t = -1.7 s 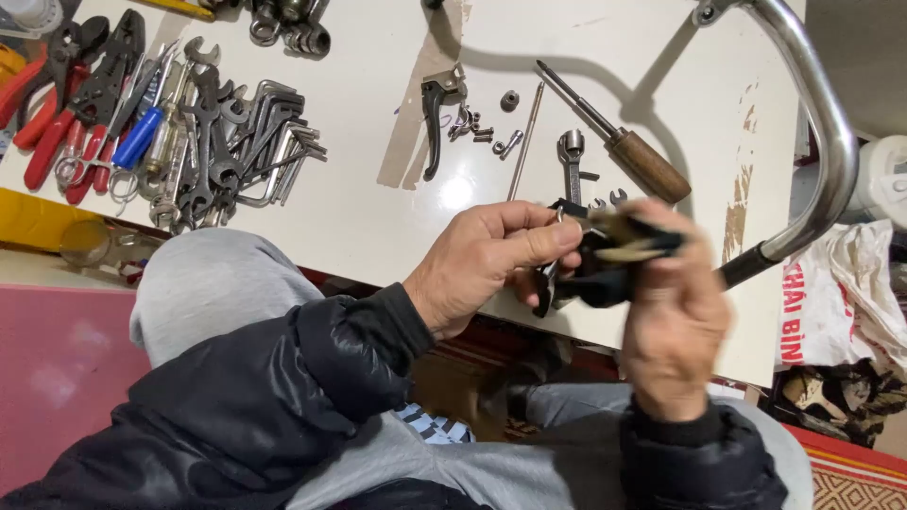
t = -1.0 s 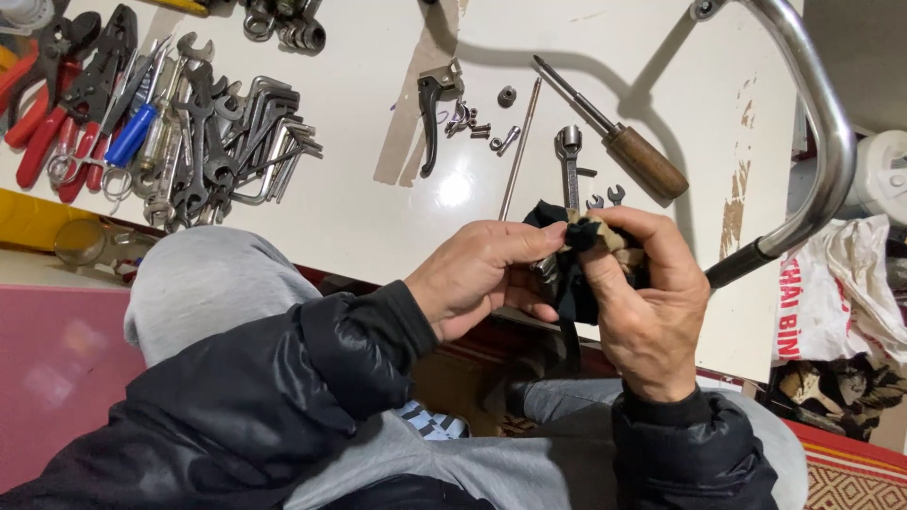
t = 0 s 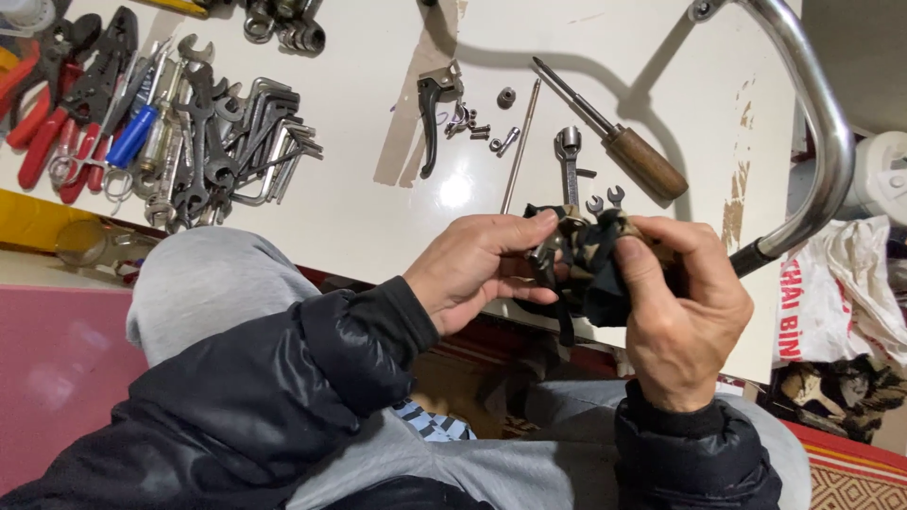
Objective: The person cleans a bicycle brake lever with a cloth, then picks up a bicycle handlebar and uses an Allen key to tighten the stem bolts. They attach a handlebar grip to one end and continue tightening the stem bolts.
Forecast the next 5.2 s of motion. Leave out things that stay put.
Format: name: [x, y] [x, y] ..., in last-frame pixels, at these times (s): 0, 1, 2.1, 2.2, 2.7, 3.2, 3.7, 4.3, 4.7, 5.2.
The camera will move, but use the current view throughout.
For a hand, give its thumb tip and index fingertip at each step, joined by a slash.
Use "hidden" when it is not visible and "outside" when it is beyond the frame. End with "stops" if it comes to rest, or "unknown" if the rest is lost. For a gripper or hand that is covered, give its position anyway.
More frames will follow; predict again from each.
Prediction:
black brake lever with metal clamp: [550, 252] [537, 255] [543, 247] [542, 259] [530, 237] [526, 233] [567, 284] [595, 350] [590, 295] [579, 259]
black and tan cloth: [598, 269] [556, 269] [553, 280] [565, 281] [582, 271] [571, 274] [634, 284] [611, 265] [656, 274] [599, 288]
left hand: [555, 220]/[568, 241] [548, 224]/[558, 239] [543, 229]/[559, 226] [548, 230]/[564, 238] [526, 201]/[540, 189] [518, 193]/[538, 181] [549, 257]/[554, 278] [573, 355]/[599, 346] [561, 299]/[585, 292] [559, 311]/[580, 220]
right hand: [629, 240]/[638, 224] [552, 255]/[557, 246] [548, 271]/[549, 260] [570, 250]/[572, 245] [624, 242]/[630, 233] [555, 291]/[566, 249] [644, 273]/[664, 237] [641, 245]/[653, 208] [742, 224]/[743, 208] [612, 252]/[602, 232]

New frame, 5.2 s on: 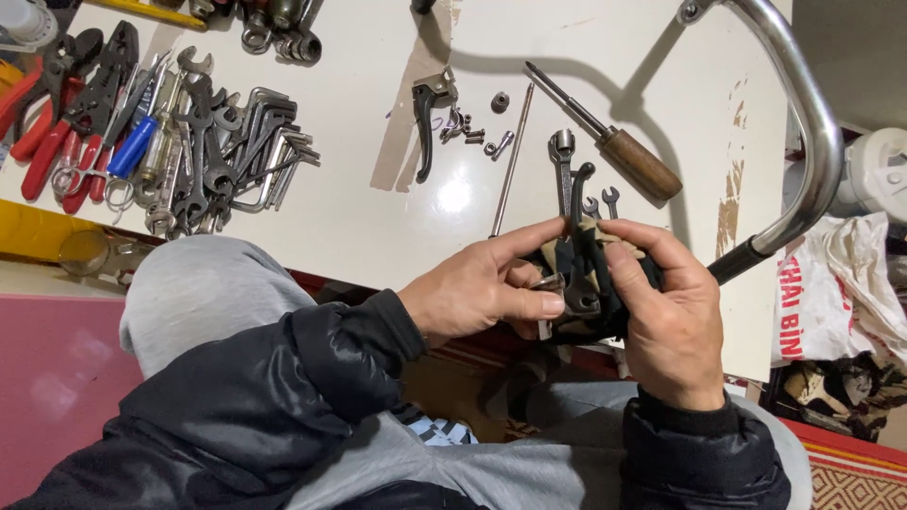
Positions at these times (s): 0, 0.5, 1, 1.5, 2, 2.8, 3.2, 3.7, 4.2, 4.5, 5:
black brake lever with metal clamp: [578, 255] [567, 231] [541, 219] [509, 235] [517, 249] [516, 253] [489, 224] [483, 227] [512, 226] [530, 256] [563, 263]
black and tan cloth: [598, 283] [583, 292] [582, 283] [557, 285] [576, 277] [575, 284] [547, 290] [555, 277] [563, 294] [560, 306] [584, 307]
left hand: [558, 306]/[578, 217] [554, 274]/[563, 204] [559, 225]/[576, 266] [519, 198]/[552, 235] [524, 216]/[555, 250] [516, 216]/[552, 251] [526, 211]/[554, 249] [527, 214]/[538, 212] [539, 226]/[548, 195] [563, 264]/[569, 199] [468, 260]/[578, 204]
right hand: [610, 247]/[601, 228] [593, 259]/[579, 241] [566, 266]/[563, 261] [581, 250]/[559, 236] [586, 240]/[585, 222] [587, 251]/[597, 226] [526, 276]/[535, 246] [546, 268]/[551, 247] [591, 258]/[582, 255] [584, 257]/[567, 249] [629, 261]/[619, 248]

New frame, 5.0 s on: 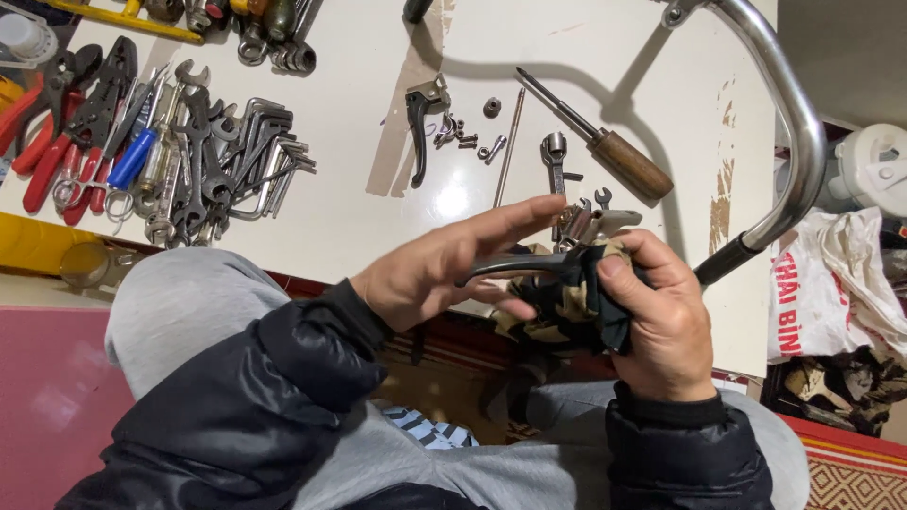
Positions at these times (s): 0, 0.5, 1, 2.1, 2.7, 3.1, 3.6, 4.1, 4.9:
black brake lever with metal clamp: [553, 262] [540, 272] [506, 293] [535, 280] [506, 307] [501, 309] [503, 296] [502, 250] [386, 101]
black and tan cloth: [574, 305] [564, 308] [545, 287] [597, 273] [549, 276] [545, 270] [562, 274] [582, 280] [572, 271]
left hand: [452, 256]/[563, 204] [537, 214]/[551, 275] [530, 224]/[547, 252] [529, 232]/[546, 254] [536, 236]/[547, 261] [533, 241]/[542, 269] [530, 239]/[536, 271] [504, 223]/[514, 228] [364, 124]/[385, 89]
right hand: [616, 258]/[607, 246] [576, 272]/[568, 252] [553, 254]/[546, 224] [621, 216]/[630, 187] [557, 258]/[548, 233] [555, 252]/[553, 215] [559, 243]/[587, 228] [641, 214]/[638, 202] [580, 274]/[592, 223]

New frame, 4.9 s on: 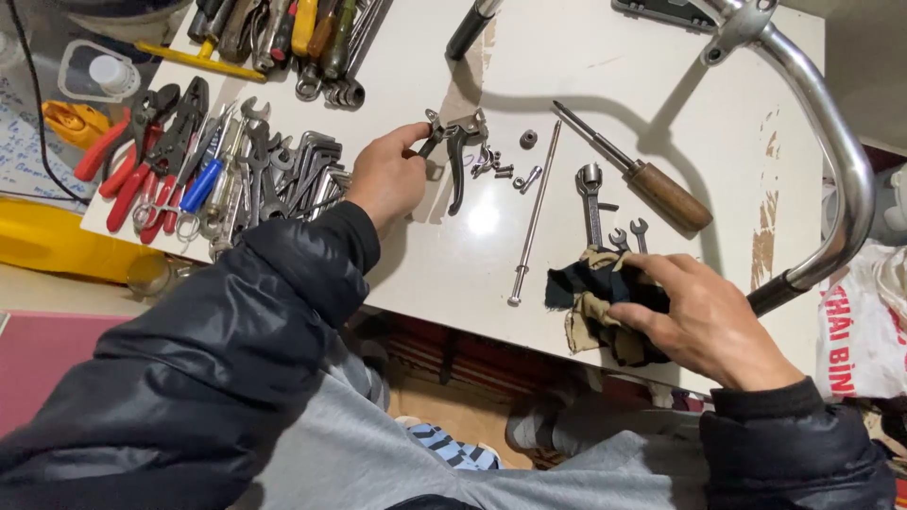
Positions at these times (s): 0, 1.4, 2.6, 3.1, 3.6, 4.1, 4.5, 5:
black brake lever with metal clamp: [429, 139] [420, 164] stops
black and tan cloth: [607, 305] [659, 261] [855, 254] [821, 269] [789, 301] [762, 308] [781, 282] [687, 291]
left hand: [409, 160]/[429, 126] [391, 210]/[393, 197] [377, 200]/[376, 208] [372, 200]/[369, 199] [362, 195]/[355, 192] [357, 194]/[352, 193] [373, 197]/[368, 200] [378, 198]/[370, 200]
right hand: [615, 309]/[627, 257] [704, 268]/[706, 211] outside [889, 362]/[891, 305] [864, 409]/[871, 368] [835, 367]/[840, 334] [828, 269]/[814, 229] [719, 280]/[731, 234]

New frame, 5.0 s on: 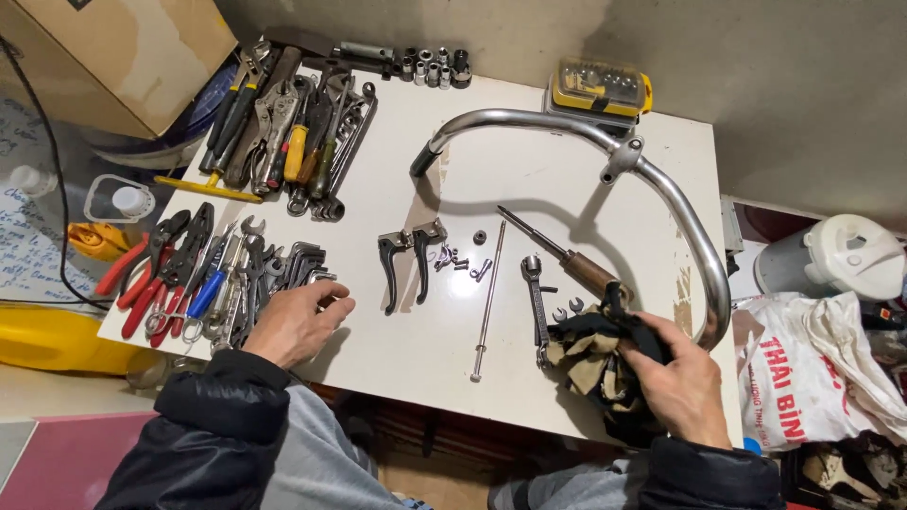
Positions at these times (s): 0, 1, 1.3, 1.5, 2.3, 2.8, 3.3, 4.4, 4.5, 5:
black and tan cloth: [607, 361] [583, 361] [592, 351] [596, 347] [596, 335] [591, 341] [588, 347] [586, 361] stops
left hand: [350, 300]/[345, 298] [340, 276]/[336, 294] [341, 281]/[337, 289] [341, 281]/[337, 290] [342, 284]/[339, 296] [330, 267]/[330, 285] [323, 271]/[324, 266] [321, 252]/[293, 313] [323, 257]/[297, 313] [333, 270]/[325, 297]
right hand: [627, 352]/[635, 313] [611, 372]/[600, 322] [621, 353]/[623, 304] [624, 346]/[630, 301] [626, 345]/[630, 297] [614, 347]/[618, 304] [614, 351]/[612, 306] [599, 340]/[617, 319] [602, 337]/[610, 340] [628, 322]/[642, 365]

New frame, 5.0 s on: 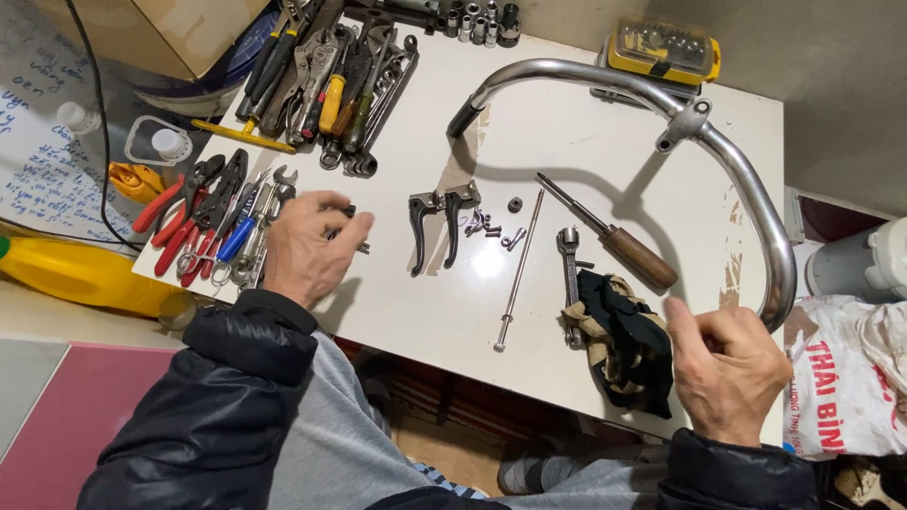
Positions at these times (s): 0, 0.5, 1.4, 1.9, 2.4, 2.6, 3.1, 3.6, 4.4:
chrome bicycle handlebar with stem: [686, 120] [686, 120] [691, 120] [692, 120] [677, 119] [678, 120] [647, 129] [598, 130] [568, 134]
left hand: [364, 219]/[354, 248] [331, 240]/[354, 247] [372, 228]/[360, 225] [484, 165]/[479, 133] [558, 95]/[540, 64] [563, 95]/[548, 80] [545, 109]/[509, 141] [506, 187]/[475, 228] [481, 188]/[471, 226]
right hand: [675, 298]/[686, 346] [714, 326]/[732, 379] [760, 272]/[791, 262] [759, 250]/[772, 245] [754, 248]/[763, 251] [766, 247]/[776, 250] [791, 250]/[814, 260] [800, 259]/[860, 246] [679, 288]/[696, 274]

